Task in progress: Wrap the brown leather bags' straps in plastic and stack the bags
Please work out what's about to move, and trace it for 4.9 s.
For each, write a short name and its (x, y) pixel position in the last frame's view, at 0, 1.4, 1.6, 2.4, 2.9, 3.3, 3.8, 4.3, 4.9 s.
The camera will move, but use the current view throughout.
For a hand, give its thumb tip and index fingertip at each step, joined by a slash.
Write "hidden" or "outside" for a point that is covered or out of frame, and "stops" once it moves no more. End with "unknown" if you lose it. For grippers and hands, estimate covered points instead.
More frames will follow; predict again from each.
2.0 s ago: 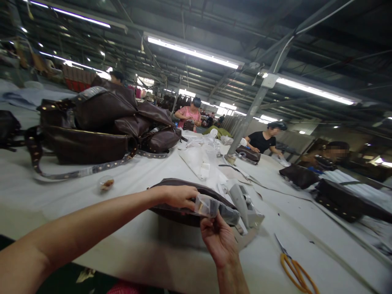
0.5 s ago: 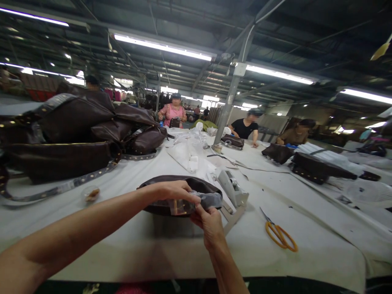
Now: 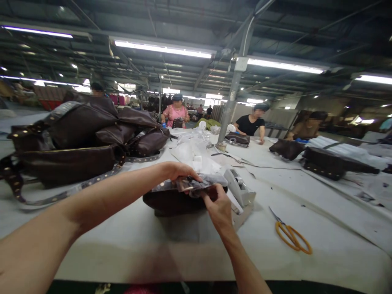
white paper strip: hidden hidden hidden (234, 222) (231, 255) (226, 234) (213, 214) (214, 211) (203, 201)
right hand: (201, 191)/(206, 192) (203, 189)/(201, 187) (201, 191)/(200, 187) (249, 220)/(245, 224) (238, 264)/(235, 271) (221, 221)/(213, 226) (213, 211)/(207, 216) (215, 216)/(215, 212) (200, 200)/(203, 198)

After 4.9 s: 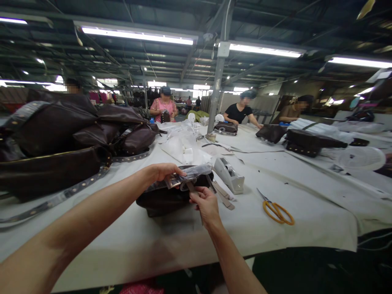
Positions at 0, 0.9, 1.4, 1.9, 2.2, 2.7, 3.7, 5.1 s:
white paper strip: (194, 193) (184, 178) (183, 176) (182, 173) (183, 169) (182, 170) (183, 171) (184, 174)
left hand: (187, 177)/(184, 181) (185, 177)/(183, 178) (184, 176)/(182, 174) (186, 178)/(183, 176) (185, 180)/(188, 178) (182, 177)/(183, 177) (182, 176)/(188, 174) (182, 175)/(183, 175)
right hand: (189, 192)/(193, 189) (187, 174)/(189, 177) (184, 173)/(188, 175) (190, 193)/(184, 183) (190, 178)/(186, 180) (184, 172)/(181, 173) (184, 169)/(183, 166) (189, 175)/(181, 172)

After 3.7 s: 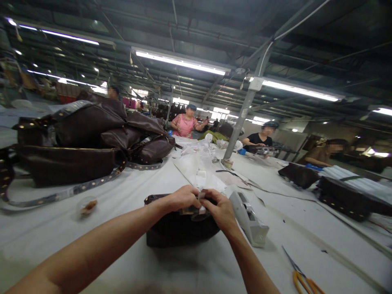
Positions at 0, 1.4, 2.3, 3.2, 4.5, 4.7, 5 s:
right hand: (202, 199)/(201, 194) (206, 208)/(197, 202) (202, 216)/(198, 210) (255, 212)/(258, 215) (207, 214)/(206, 220) (205, 214)/(203, 220) (203, 211)/(203, 221)

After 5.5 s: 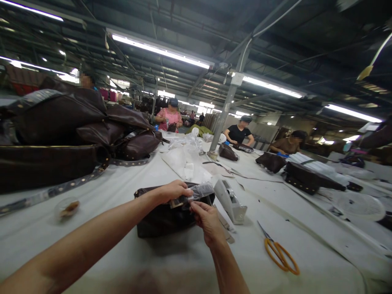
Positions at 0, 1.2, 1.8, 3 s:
brown leather bag with studded strap: (170, 216) (172, 219) (173, 226) (174, 213)
white paper strip: (190, 198) (193, 203) (198, 212) (190, 197)
left hand: (195, 195)/(189, 198) (200, 200)/(192, 202) (203, 213)/(196, 214) (148, 202)/(147, 193)
right hand: (191, 202)/(190, 206) (193, 207)/(196, 212) (203, 217)/(210, 233) (210, 209)/(217, 189)

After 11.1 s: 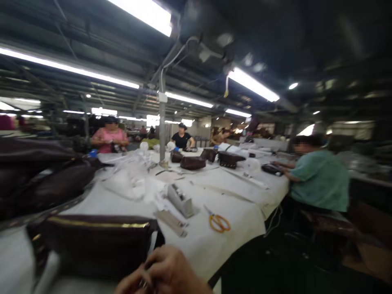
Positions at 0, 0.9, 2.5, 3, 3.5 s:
brown leather bag with studded strap: (98, 243) (128, 229) (113, 230) (119, 221) (116, 222)
right hand: (145, 281)/(142, 282) (165, 256)/(159, 257) (139, 227)/(141, 225) (153, 248)/(159, 222) unknown

